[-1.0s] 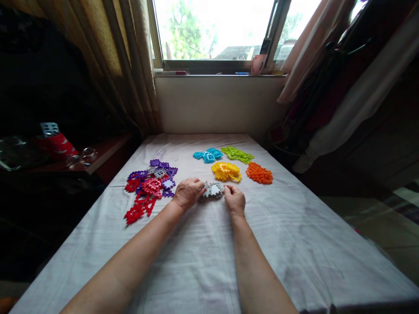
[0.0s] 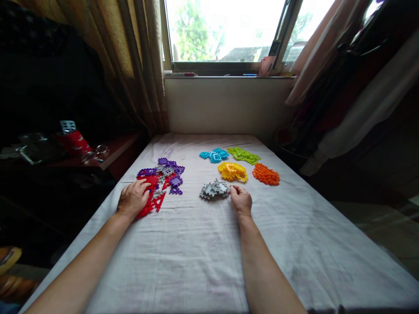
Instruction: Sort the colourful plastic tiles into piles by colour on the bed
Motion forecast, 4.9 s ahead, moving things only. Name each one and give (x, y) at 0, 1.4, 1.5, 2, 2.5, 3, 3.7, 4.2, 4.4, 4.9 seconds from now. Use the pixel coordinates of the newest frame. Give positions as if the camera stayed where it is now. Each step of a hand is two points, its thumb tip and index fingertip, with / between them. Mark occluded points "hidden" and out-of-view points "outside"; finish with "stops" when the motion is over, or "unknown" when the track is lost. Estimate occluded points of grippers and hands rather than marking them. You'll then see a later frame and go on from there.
grey plastic tile: (158, 194) (214, 186) (215, 185) hidden hidden hidden hidden hidden hidden hidden
grey square tile: (167, 171) (167, 171) (167, 171) (167, 171) (169, 170) (201, 172) (209, 183) hidden hidden hidden
grey lattice tile: hidden hidden hidden hidden hidden (162, 177) (163, 178) (163, 177) (170, 172) (178, 178)
left hand: (149, 190)/(153, 185) (212, 183)/(208, 184) (207, 182)/(204, 182) (176, 182)/(177, 180) (170, 173)/(168, 171) (200, 174)/(199, 175) (165, 179)/(163, 177) (164, 181)/(160, 177) (169, 176)/(167, 173) (176, 180)/(174, 177)
right hand: (231, 186)/(229, 187) (218, 185)/(215, 186) (226, 183)/(223, 184) stops

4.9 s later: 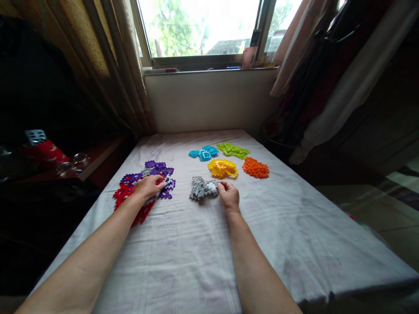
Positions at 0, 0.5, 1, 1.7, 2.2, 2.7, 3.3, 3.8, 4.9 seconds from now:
pile of grey tiles: (204, 189) (204, 189) (204, 189) (204, 189) (202, 188) (186, 182) (177, 163) (173, 157) (168, 156)
grey lattice tile: (166, 181) (187, 172) (198, 179) hidden hidden hidden hidden hidden hidden
grey plastic tile: (145, 173) (145, 173) (145, 173) (162, 166) (199, 177) hidden hidden hidden hidden
left hand: (164, 183)/(163, 181) (182, 175)/(183, 172) (172, 172)/(171, 169) (163, 167)/(164, 166) (198, 177)/(196, 173) (171, 186)/(171, 180) (171, 188)/(171, 182) (171, 189)/(171, 182) (170, 185)/(170, 181)
right hand: (218, 182)/(216, 183) (218, 181)/(216, 182) (218, 181)/(215, 182) (218, 181)/(216, 182) (199, 196)/(206, 178) (185, 190)/(190, 173) (179, 168)/(184, 158) (178, 164)/(183, 153) (172, 162)/(170, 162)

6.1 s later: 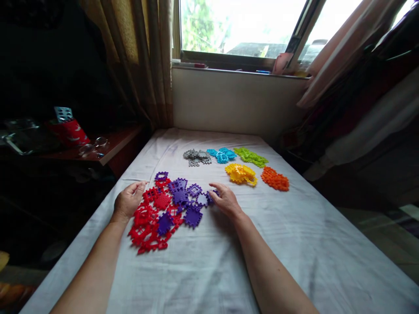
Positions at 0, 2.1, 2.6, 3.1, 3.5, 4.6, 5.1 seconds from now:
purple square tile: (211, 198) (223, 192) hidden hidden hidden hidden hidden
solid purple square tile: (192, 216) (199, 208) (223, 191) (224, 191) hidden hidden hidden
purple openwork tile: hidden hidden (193, 210) (197, 209) (222, 189) (223, 190) hidden
purple openwork tile: hidden hidden (187, 201) (187, 201) (187, 201) (203, 202) (222, 190)
right hand: (209, 192)/(206, 185) (197, 213)/(198, 200) (216, 193)/(221, 187) (203, 211)/(204, 209) (225, 193)/(227, 193) (201, 200)/(201, 201) (229, 188)/(229, 189)

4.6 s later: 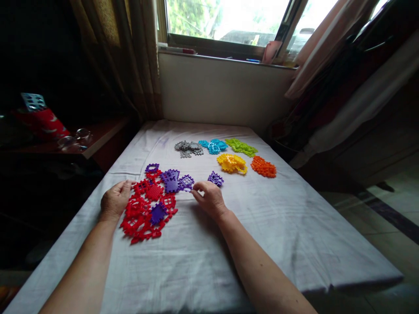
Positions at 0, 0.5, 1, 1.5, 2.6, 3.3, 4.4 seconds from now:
purple openwork tile: (196, 191) (214, 179) stops
solid purple square tile: (158, 214) (158, 214) (159, 214) (182, 189) (227, 185) hidden hidden
purple lattice square tile: (186, 181) (186, 181) (186, 181) (186, 181) (186, 181) (231, 179) (230, 185)
solid purple square tile: (171, 186) (171, 186) (171, 186) (171, 186) (171, 186) (171, 186) (180, 180)
right hand: (194, 190)/(194, 190) (221, 177)/(221, 177) (165, 218)/(161, 202) (182, 197)/(184, 185) (187, 186)/(189, 180) (228, 183)/(232, 174) (178, 184)/(184, 179)

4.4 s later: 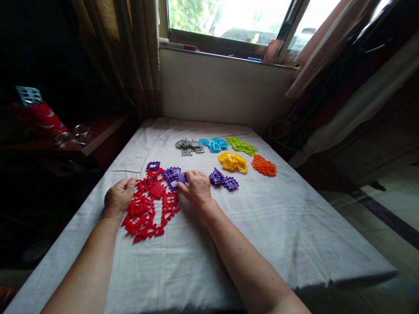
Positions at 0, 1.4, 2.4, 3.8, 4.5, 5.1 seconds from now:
solid purple square tile: (182, 178) (203, 175) (196, 176) hidden hidden hidden
solid purple square tile: hidden (174, 172) (174, 172) (174, 172) (199, 171) (206, 174)
left hand: (134, 179)/(137, 181) (134, 180)/(137, 181) (134, 180)/(138, 181) (145, 187)/(150, 185) (145, 187)/(144, 179) (138, 187)/(137, 180)
right hand: (179, 182)/(185, 177) (200, 176)/(206, 175) (196, 181)/(194, 175) (187, 176)/(186, 169) (197, 175)/(199, 167) (173, 179)/(172, 177)

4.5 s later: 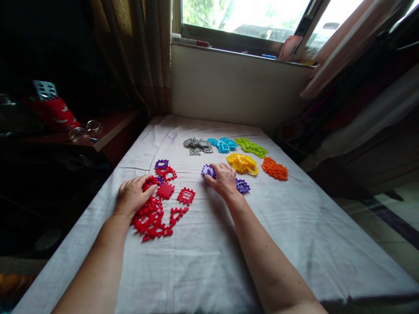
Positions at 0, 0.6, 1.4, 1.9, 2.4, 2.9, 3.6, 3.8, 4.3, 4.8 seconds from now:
small purple openwork tile: (160, 181) (160, 181) (154, 181) (207, 166) hidden hidden hidden hidden hidden hidden
pile of purple tiles: (237, 184) (237, 184) (237, 184) (237, 184) (237, 184) (237, 184) (218, 175) (201, 166) (205, 162) (205, 162)
pile of red tiles: (158, 210) (158, 210) (158, 210) (161, 211) (160, 210) (160, 210) (160, 210) (160, 210) (159, 209) (162, 191)
left hand: (153, 185)/(152, 177) (146, 185)/(146, 178) (143, 183)/(144, 179) (159, 184)/(159, 180) (150, 178)/(152, 175) (148, 178)/(150, 176) (149, 179)/(151, 179) (150, 180)/(151, 178) (153, 177)/(151, 172) (149, 163)/(151, 165)
right hand: (206, 175)/(208, 167) (182, 178)/(181, 176) (157, 183)/(158, 177) (204, 169)/(204, 166) (176, 166)/(176, 159) (164, 164)/(166, 158) (214, 185)/(223, 169) (202, 173)/(210, 159) (188, 203)/(188, 183) (175, 198)/(175, 184)

